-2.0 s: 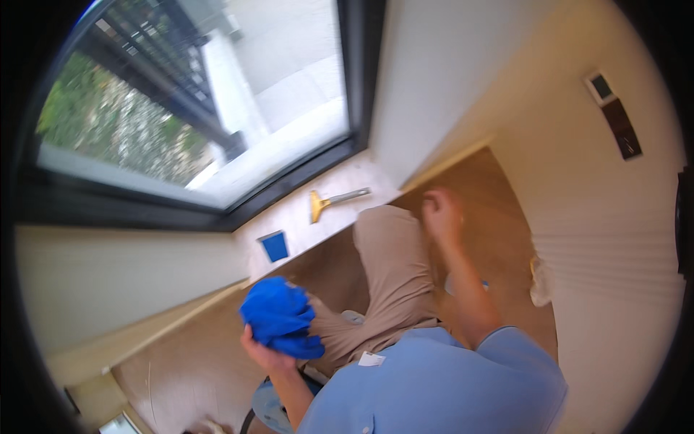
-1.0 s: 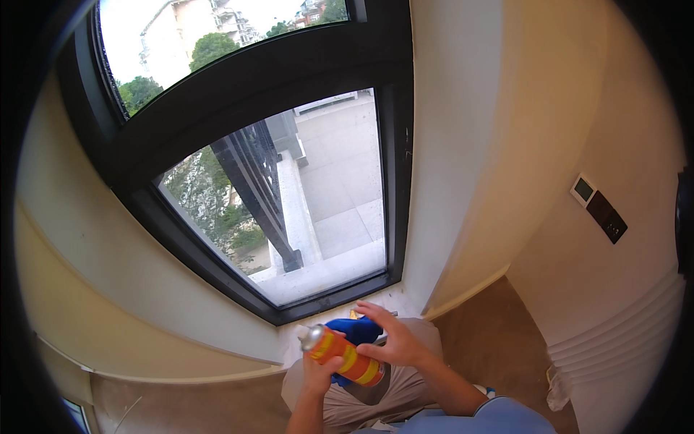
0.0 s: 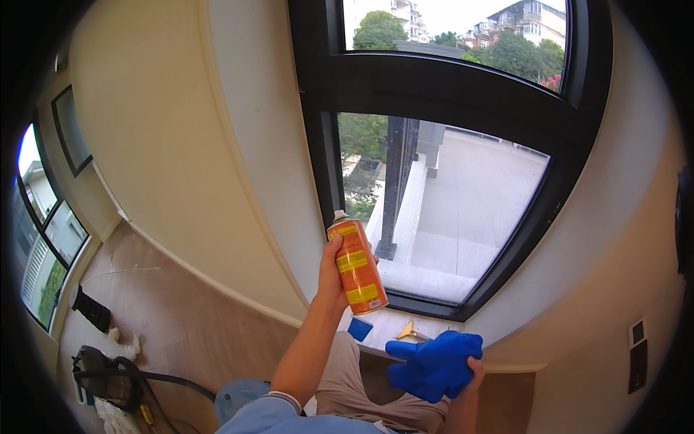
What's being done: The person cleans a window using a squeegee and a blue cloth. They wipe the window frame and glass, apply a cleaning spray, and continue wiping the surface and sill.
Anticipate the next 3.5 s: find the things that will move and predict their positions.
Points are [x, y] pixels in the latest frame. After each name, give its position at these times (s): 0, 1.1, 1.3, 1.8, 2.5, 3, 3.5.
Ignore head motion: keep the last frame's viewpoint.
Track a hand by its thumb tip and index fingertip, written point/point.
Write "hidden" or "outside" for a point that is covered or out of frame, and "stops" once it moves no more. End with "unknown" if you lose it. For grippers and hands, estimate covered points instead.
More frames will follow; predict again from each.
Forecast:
blue cloth: [436, 365] [426, 369] [431, 370] [504, 156] [348, 114] [360, 124] [347, 125]
orange spray can: [356, 265] [314, 161] [404, 150] [354, 338] [314, 342] [297, 355] [301, 368]
left hand: [336, 237]/[360, 235] [327, 142]/[300, 117] [416, 156]/[403, 119] [372, 332]/[367, 306] [315, 324]/[304, 313] [293, 341]/[278, 332] [308, 356]/[285, 349]
right hand: [472, 359]/[456, 340] [445, 364]/[433, 352] [448, 364]/[437, 349] [478, 182]/[489, 159] [359, 133]/[351, 123] [361, 144]/[347, 132] [347, 144]/[336, 118]

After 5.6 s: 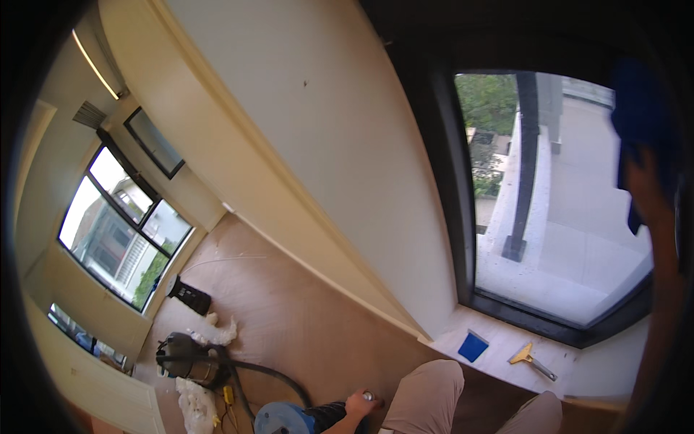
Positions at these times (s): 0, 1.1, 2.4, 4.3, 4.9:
blue cloth: [642, 130] [476, 91] [639, 128] [473, 311] [496, 354]
orange spray can: [371, 399] hidden hidden [378, 414] [372, 414]
left hand: [378, 400]/[367, 391] [387, 395]/[385, 395] [388, 384]/[387, 385] [381, 420]/[373, 413] [401, 378]/[393, 368]
right hand: [619, 128]/[618, 97] [501, 132]/[493, 123] [604, 143]/[603, 114] [461, 327]/[465, 327] [520, 333]/[514, 310]

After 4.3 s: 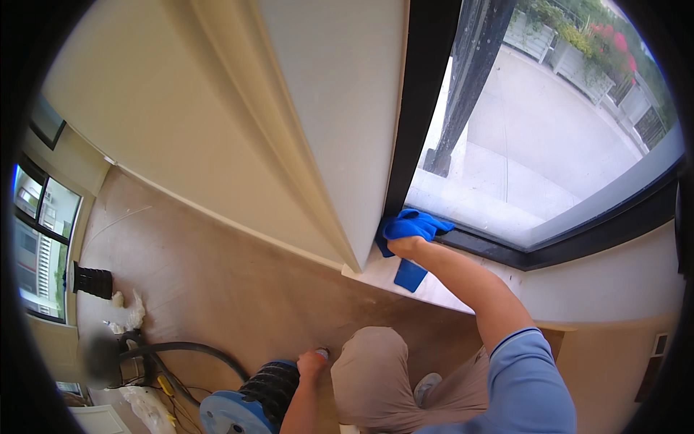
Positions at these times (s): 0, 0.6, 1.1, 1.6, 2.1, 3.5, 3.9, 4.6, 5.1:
blue cloth: [410, 228] [472, 284] [399, 362] [385, 369] [382, 370] outside [473, 16] [412, 223] [412, 228]
orange spray can: [321, 356] [324, 374] stops
blue plastic scraper: [410, 276] [410, 276] [410, 276] [404, 298] [410, 335] stops
left hand: [328, 363]/[316, 356] [349, 322]/[335, 310] [371, 367]/[386, 335] [353, 373]/[374, 342] [354, 367]/[375, 341] [376, 325]/[378, 320] [377, 324]/[375, 318] [357, 330]/[358, 329] [371, 315]/[371, 313]
right hand: [399, 247]/[403, 246] [497, 258]/[486, 229] [431, 287]/[436, 278] [415, 308]/[413, 302] [424, 334]/[423, 330] outside outside [394, 227]/[399, 214] [427, 224]/[421, 213]

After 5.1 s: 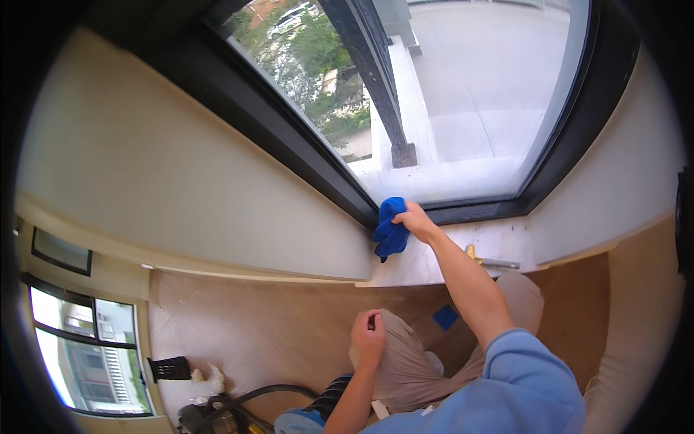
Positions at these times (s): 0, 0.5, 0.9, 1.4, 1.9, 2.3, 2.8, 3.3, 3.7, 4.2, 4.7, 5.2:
blue cloth: [390, 227] [440, 280] [487, 301] [449, 326] [326, 203] [271, 60] [595, 46] [578, 52] [600, 108] [544, 210] [514, 227] [477, 244]
left hand: [379, 314]/[379, 312] [431, 283]/[435, 282] [467, 324]/[461, 321] [428, 308]/[440, 300] [315, 105]/[327, 97] outside [602, 12]/[594, 2] [604, 54]/[596, 40] [602, 103]/[602, 94] [553, 207]/[550, 211] [526, 218]/[523, 219] [489, 248]/[484, 244]
right hand: [401, 218]/[393, 211] [446, 270]/[436, 268] [496, 292]/[495, 283] [513, 274]/[504, 282] [514, 265]/[517, 266] [499, 283]/[503, 282] [502, 284]/[504, 285] [509, 283]/[510, 283] [506, 280]/[508, 280] [519, 310]/[518, 307] [518, 309]/[516, 307] [517, 301]/[516, 302]

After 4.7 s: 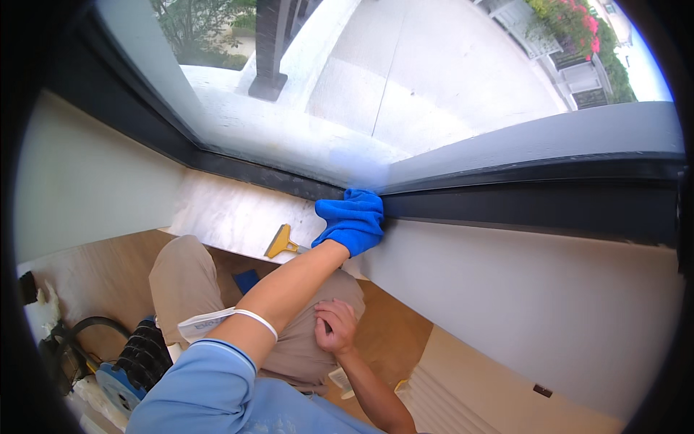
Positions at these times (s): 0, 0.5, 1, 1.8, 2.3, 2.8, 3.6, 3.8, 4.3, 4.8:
blue cloth: [351, 221] [282, 252] [230, 284] [224, 230] [188, 199] [195, 194] [206, 200] [203, 200] [194, 193] [179, 195]
left hand: [369, 219]/[365, 218] [295, 262]/[290, 256] [248, 299]/[246, 284] [185, 310]/[180, 295] [190, 267]/[186, 259] stops
right hand: [322, 317]/[320, 316] [323, 308]/[322, 309] [271, 281]/[250, 267] [181, 170]/[188, 160] [172, 123]/[183, 119] [175, 117]/[185, 117] [173, 136]/[181, 130] [159, 135]/[173, 130] [164, 127]/[182, 124] [148, 111]/[167, 104]

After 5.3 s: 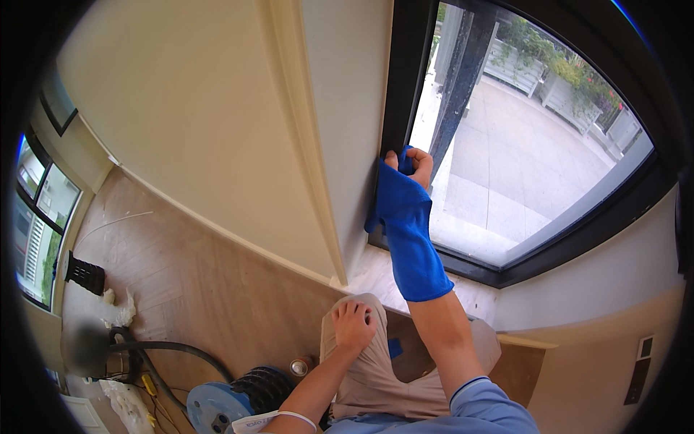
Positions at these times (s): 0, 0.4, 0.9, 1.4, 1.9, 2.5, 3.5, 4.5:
blue cloth: [407, 228] [425, 220] [393, 224] [383, 267] stops
left hand: [369, 317]/[369, 311] [371, 315]/[370, 309] [369, 318]/[368, 312] [368, 318]/[368, 312] [368, 317]/[368, 311] [366, 317]/[367, 311] [367, 317]/[367, 311] [468, 325]/[467, 318]
right hand: [393, 156]/[409, 154] [430, 143]/[433, 141] [381, 175]/[405, 168] [375, 245]/[383, 238] stops

